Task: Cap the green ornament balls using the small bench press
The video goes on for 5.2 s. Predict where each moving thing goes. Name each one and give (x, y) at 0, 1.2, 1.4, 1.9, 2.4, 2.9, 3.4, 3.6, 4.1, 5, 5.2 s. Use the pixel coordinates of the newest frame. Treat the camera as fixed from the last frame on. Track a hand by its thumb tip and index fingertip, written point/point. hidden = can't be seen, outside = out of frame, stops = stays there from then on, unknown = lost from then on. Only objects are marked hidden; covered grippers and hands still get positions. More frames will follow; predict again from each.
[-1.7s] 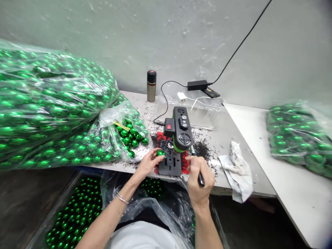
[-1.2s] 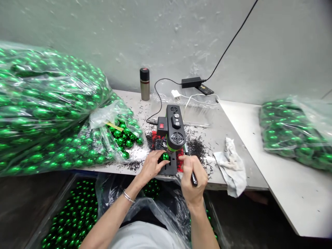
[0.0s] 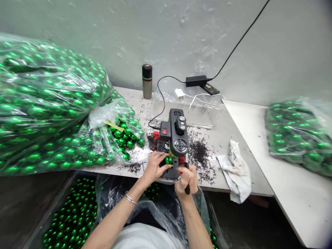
bench press lever with black grip: (187, 185) (196, 187) (197, 188) (196, 188) (196, 189) (196, 190) (188, 187) (188, 186) (190, 187) (195, 187) (194, 187)
green ornament ball: (141, 142) (143, 140) (148, 152) (167, 157) (170, 160) (169, 160) (169, 159) (168, 159) (169, 160) hidden hidden
green ornament ball: hidden hidden (144, 154) (144, 154) (144, 154) (144, 154) (144, 154) (144, 154) (144, 154) (152, 155) (163, 157)
left hand: (172, 164)/(170, 157) (146, 144)/(146, 137) (150, 152)/(151, 146) (168, 161)/(167, 152) (170, 163)/(171, 156) (170, 164)/(169, 156) (170, 163)/(169, 155) (170, 163)/(169, 155) (170, 163)/(169, 156) (157, 154)/(155, 148) (167, 158)/(166, 151)
right hand: (183, 173)/(178, 169) (191, 169)/(182, 170) (191, 169)/(182, 170) (190, 169)/(181, 169) (190, 170)/(181, 169) (190, 171)/(181, 168) (184, 173)/(178, 170) (184, 173)/(178, 169) (188, 170)/(180, 168) stops

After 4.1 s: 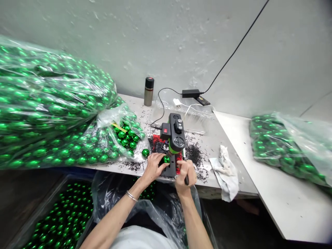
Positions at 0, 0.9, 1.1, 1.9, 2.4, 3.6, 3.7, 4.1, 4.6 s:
green ornament ball: (146, 153) (153, 152) (163, 155) (167, 159) (167, 157) stops
left hand: (167, 163)/(167, 156) (156, 153)/(154, 149) (165, 157)/(164, 152) (167, 163)/(166, 155) (115, 171)/(120, 157) (166, 136)/(169, 129) (166, 135)/(169, 128) (156, 151)/(156, 143) (171, 159)/(170, 153)

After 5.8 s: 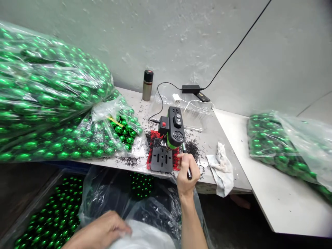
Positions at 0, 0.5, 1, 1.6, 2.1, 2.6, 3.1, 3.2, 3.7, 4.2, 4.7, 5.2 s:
bench press lever with black grip: (189, 173) (188, 173) (189, 174) (188, 173) (187, 173) (192, 170) (191, 171) (190, 172) (181, 175) (181, 173) (195, 165) (190, 171)
green ornament ball: hidden hidden hidden hidden (127, 131) (156, 151) (163, 154) (164, 155) (164, 155) (164, 155) (160, 160) hidden
left hand: (128, 227)/(131, 231) (133, 176)/(138, 171) (165, 129)/(166, 124) (128, 129)/(127, 125) (132, 125)/(130, 125) (159, 153)/(158, 148) (165, 158)/(164, 150) (166, 158)/(165, 150) (166, 158)/(165, 151) (166, 158)/(166, 151) (164, 165)/(162, 154) (134, 141)/(134, 138)
right hand: (186, 158)/(177, 160) (185, 158)/(177, 159) (184, 159)/(176, 159) (184, 158)/(176, 159) (184, 158)/(176, 160) (187, 154)/(178, 157) (187, 155)/(178, 158) (186, 156)/(178, 158) (179, 164)/(173, 161) (178, 163)/(172, 161) (188, 152)/(180, 155) (186, 156)/(177, 158)

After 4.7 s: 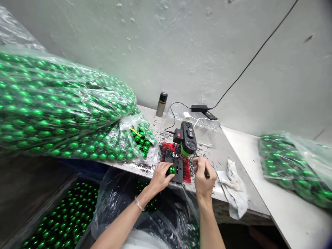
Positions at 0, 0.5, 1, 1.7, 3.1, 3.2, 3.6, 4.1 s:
bench press lever with black grip: (206, 172) (201, 177) (201, 177) (201, 178) (204, 175) (205, 173) (201, 177) (200, 178)
green ornament ball: hidden (147, 145) (170, 156) (178, 163) (176, 165) (173, 169) (156, 177) hidden
green ornament ball: hidden hidden (153, 152) (153, 152) (153, 152) (153, 152) (155, 151) (168, 162)
left hand: (175, 175)/(173, 164) (149, 150)/(149, 147) (168, 159)/(166, 155) (176, 169)/(177, 162) (175, 171)/(176, 164) (171, 174)/(172, 165) (157, 152)/(156, 147) (170, 162)/(169, 159)

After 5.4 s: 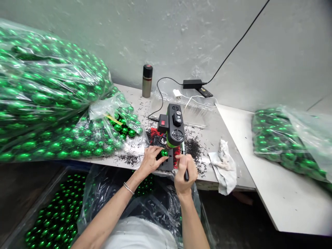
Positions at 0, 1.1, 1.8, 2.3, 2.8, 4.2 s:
bench press lever with black grip: (186, 174) (194, 169) (188, 173) (188, 172) (187, 173) (178, 174)
green ornament ball: hidden hidden (134, 133) (144, 147) (162, 151) (165, 154)
left hand: (167, 156)/(165, 150) (164, 160)/(165, 152) (137, 135)/(136, 131) (147, 147)/(146, 143) (163, 155)/(163, 147) (167, 157)/(166, 149)
right hand: (183, 159)/(176, 159) (187, 154)/(178, 157) (185, 156)/(176, 158) (184, 157)/(176, 159) (184, 157)/(176, 159) (177, 163)/(171, 162)

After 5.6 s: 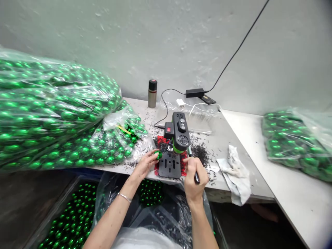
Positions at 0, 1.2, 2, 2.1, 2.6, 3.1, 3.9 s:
bench press lever with black grip: (196, 177) (196, 179) (189, 181) (188, 181) (202, 174) (197, 177) (196, 178)
green ornament ball: (158, 155) (172, 160) (172, 159) (172, 159) (164, 167) (145, 207) hidden
green ornament ball: hidden hidden hidden hidden hidden (132, 136) (169, 160)
left hand: (158, 153)/(158, 150) (172, 163)/(171, 156) (173, 164)/(172, 157) (172, 164)/(172, 157) (166, 170)/(166, 162) (137, 140)/(139, 139) (171, 163)/(170, 155)
right hand: (192, 162)/(184, 164) (191, 163)/(182, 165) (185, 170)/(179, 168) (184, 170)/(178, 168) (194, 157)/(186, 161) (192, 161)/(184, 163) (191, 163)/(183, 165)

